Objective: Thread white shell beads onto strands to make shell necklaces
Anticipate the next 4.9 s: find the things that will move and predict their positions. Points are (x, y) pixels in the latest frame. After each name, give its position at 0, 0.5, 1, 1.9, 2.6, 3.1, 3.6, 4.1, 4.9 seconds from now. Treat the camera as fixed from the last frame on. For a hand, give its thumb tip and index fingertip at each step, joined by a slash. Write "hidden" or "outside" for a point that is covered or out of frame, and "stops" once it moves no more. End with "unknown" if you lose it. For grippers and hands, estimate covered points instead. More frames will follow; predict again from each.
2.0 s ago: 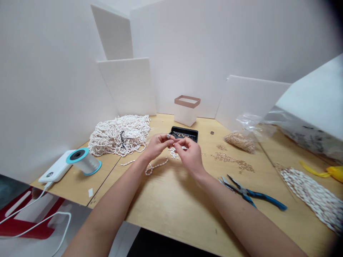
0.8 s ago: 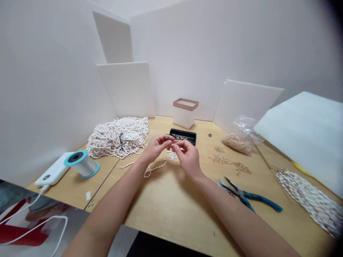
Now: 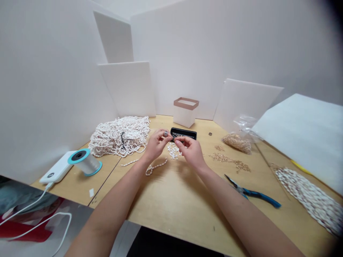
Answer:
partly threaded white shell bead strand: (151, 168) (152, 168) (144, 160) (154, 167) stops
left hand: (172, 137)/(171, 139) (173, 144)/(173, 145) (174, 150)/(175, 152) (176, 142)/(175, 141) (172, 139)/(173, 139) stops
right hand: (176, 141)/(175, 141) (184, 136)/(183, 138) (181, 139)/(182, 141) (176, 142)/(176, 145) stops

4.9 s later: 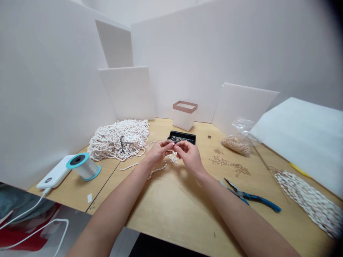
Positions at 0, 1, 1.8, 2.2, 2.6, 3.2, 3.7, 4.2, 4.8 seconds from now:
left hand: (173, 145)/(173, 145) (173, 145)/(174, 145) (175, 147)/(175, 146) (175, 149)/(177, 149) (177, 149)/(177, 151) (170, 149)/(171, 152) (170, 159)/(168, 163) (163, 154)/(164, 155) (159, 147)/(158, 147)
right hand: (175, 145)/(176, 148) (174, 147)/(175, 147) (182, 140)/(180, 138) (177, 148)/(173, 146) (178, 147)/(178, 150) (203, 127)/(207, 129) (201, 130)/(205, 130) (178, 150)/(179, 149) (178, 145)/(179, 147)

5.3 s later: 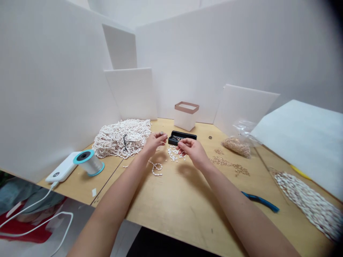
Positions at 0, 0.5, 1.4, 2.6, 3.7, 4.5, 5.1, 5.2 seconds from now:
partly threaded white shell bead strand: (155, 166) (156, 167) (155, 167) (153, 165) (152, 164) (143, 160) stops
left hand: (168, 135)/(167, 137) (174, 142)/(176, 143) (175, 144)/(177, 144) (193, 180)/(192, 178) (181, 180)/(181, 182) (173, 170)/(173, 170) (169, 170)/(169, 172) (169, 171)/(169, 173)
right hand: (178, 143)/(179, 145) (177, 142)/(178, 145) (177, 144)/(178, 146) (183, 150)/(185, 152) (181, 151)/(184, 153) stops

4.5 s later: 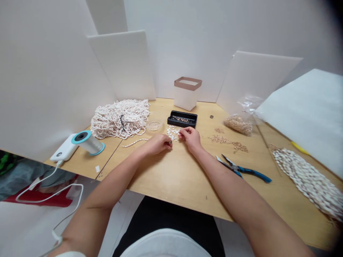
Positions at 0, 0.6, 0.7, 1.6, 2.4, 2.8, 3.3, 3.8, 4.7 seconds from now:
partly threaded white shell bead strand: (140, 140) (139, 140) (139, 140) (154, 146) stops
left hand: (171, 148)/(171, 149) (167, 149)/(167, 151) (167, 150)/(167, 152) (172, 123)/(172, 126) (173, 125)/(173, 126) (172, 125)/(172, 126) (171, 124)/(172, 125) (173, 125)/(172, 126) (175, 125)/(176, 125)
right hand: (180, 130)/(182, 131) (179, 130)/(180, 131) (178, 129)/(180, 131) (174, 124)/(175, 127) (174, 124)/(175, 127) (173, 124)/(174, 126) (172, 124)/(173, 126) (173, 125)/(172, 127) (176, 125)/(177, 128)

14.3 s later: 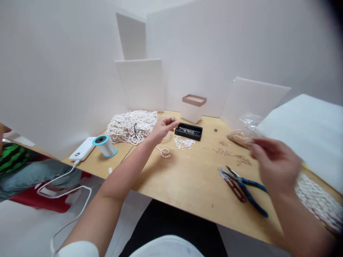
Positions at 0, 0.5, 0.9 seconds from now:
left hand: (179, 124)/(178, 126) (181, 128)/(178, 130) (172, 131)/(171, 129)

